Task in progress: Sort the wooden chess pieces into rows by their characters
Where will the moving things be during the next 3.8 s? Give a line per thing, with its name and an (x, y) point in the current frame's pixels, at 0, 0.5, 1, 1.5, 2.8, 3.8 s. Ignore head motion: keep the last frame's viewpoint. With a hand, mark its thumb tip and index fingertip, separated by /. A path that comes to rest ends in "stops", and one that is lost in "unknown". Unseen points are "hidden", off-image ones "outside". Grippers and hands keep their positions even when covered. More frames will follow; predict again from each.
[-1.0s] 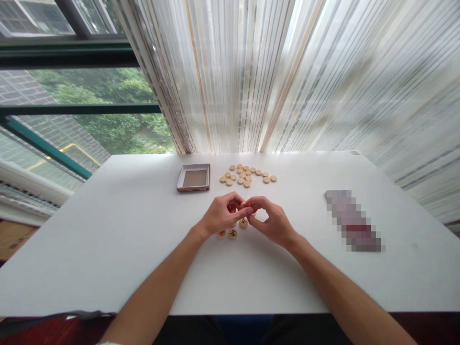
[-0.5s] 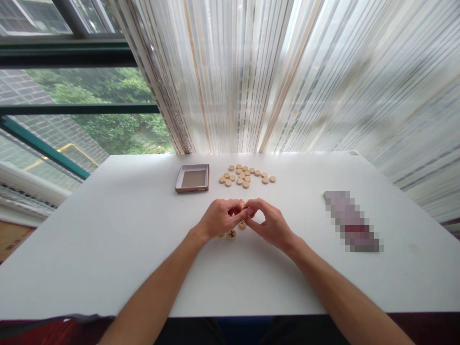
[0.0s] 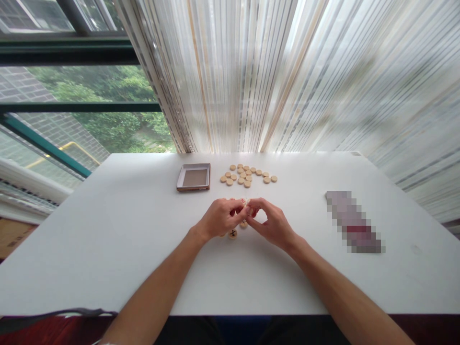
left hand: (248, 209)/(243, 219) (242, 204)/(242, 216) (249, 210)/(248, 211) (248, 208)/(246, 209) stops
right hand: (247, 215)/(248, 209) (248, 212)/(251, 205) (249, 212)/(250, 206) (251, 209)/(247, 203) (252, 207)/(247, 204) (251, 211)/(244, 199)

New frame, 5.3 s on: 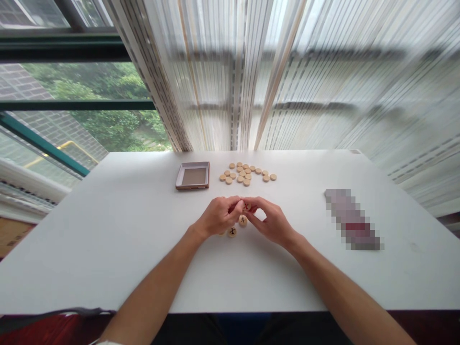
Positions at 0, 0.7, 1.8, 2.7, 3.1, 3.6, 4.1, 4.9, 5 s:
round wooden chess piece with red character: (245, 206) (245, 202) (244, 204) (248, 205) (250, 204) (247, 204) (259, 200) (245, 233) (246, 233)
left hand: (242, 203)/(241, 214) (244, 206)/(241, 210) (244, 213)/(243, 213) (248, 213)/(244, 205) (247, 213)/(244, 203) (247, 213)/(248, 204) (234, 198)/(234, 193) (231, 195)/(228, 199) (231, 195)/(228, 199)
right hand: (246, 212)/(242, 202) (249, 208)/(243, 198) (248, 208)/(245, 203) (252, 204)/(246, 202) (255, 204)/(245, 200) (250, 206)/(246, 197) (260, 200)/(259, 198) (247, 232)/(253, 231) (247, 232)/(253, 230)

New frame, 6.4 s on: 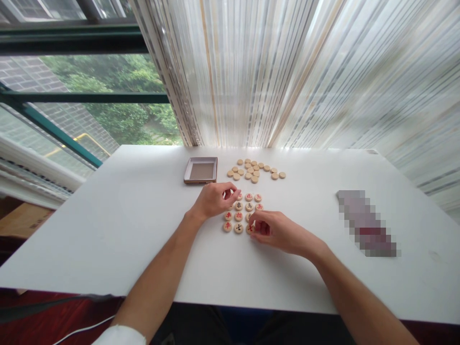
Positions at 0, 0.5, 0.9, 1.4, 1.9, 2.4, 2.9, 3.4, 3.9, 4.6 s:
round wooden chess piece: (282, 175) (282, 175) (282, 175) (282, 175) (282, 180) (280, 188) (263, 192) (255, 200) stops
left hand: (239, 193)/(236, 196) (239, 193)/(236, 196) (239, 193)/(236, 196) (234, 186)/(241, 186) (235, 187)/(241, 187) (238, 190)/(241, 189) (251, 202)/(253, 196) (255, 206)/(256, 200) stops
right hand: (255, 236)/(254, 232) (255, 232)/(252, 233) (254, 232)/(252, 231) (279, 189)/(272, 180) (279, 190)/(277, 179) (279, 190)/(276, 187) (264, 196)/(262, 192) (258, 203)/(257, 201) stops

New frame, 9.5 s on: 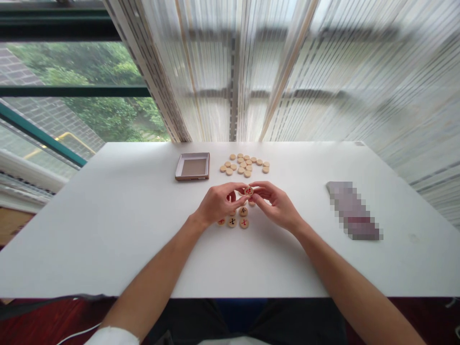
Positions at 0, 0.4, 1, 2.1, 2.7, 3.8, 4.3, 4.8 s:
left hand: (247, 198)/(248, 189) (248, 196)/(249, 186) (253, 202)/(246, 197) (246, 194)/(243, 206) (246, 196)/(245, 200) stops
right hand: (252, 196)/(248, 186) (253, 196)/(249, 186) (250, 203)/(246, 197) (249, 202)/(249, 196) (252, 198)/(249, 191) (251, 198)/(249, 194) (255, 196)/(248, 188) (250, 202)/(247, 192)

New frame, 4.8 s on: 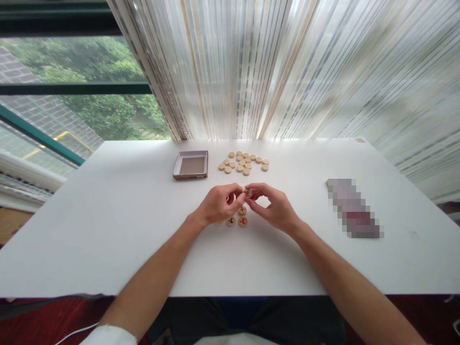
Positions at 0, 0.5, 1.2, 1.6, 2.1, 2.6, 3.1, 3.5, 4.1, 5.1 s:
left hand: (244, 197)/(243, 201) (248, 199)/(235, 207) (242, 194)/(235, 206) (242, 194)/(240, 201) (244, 194)/(245, 187) (247, 195)/(248, 188) stops
right hand: (248, 200)/(245, 190) (248, 203)/(244, 195) (246, 202)/(245, 194) (248, 198)/(244, 190) (250, 195)/(246, 186) stops

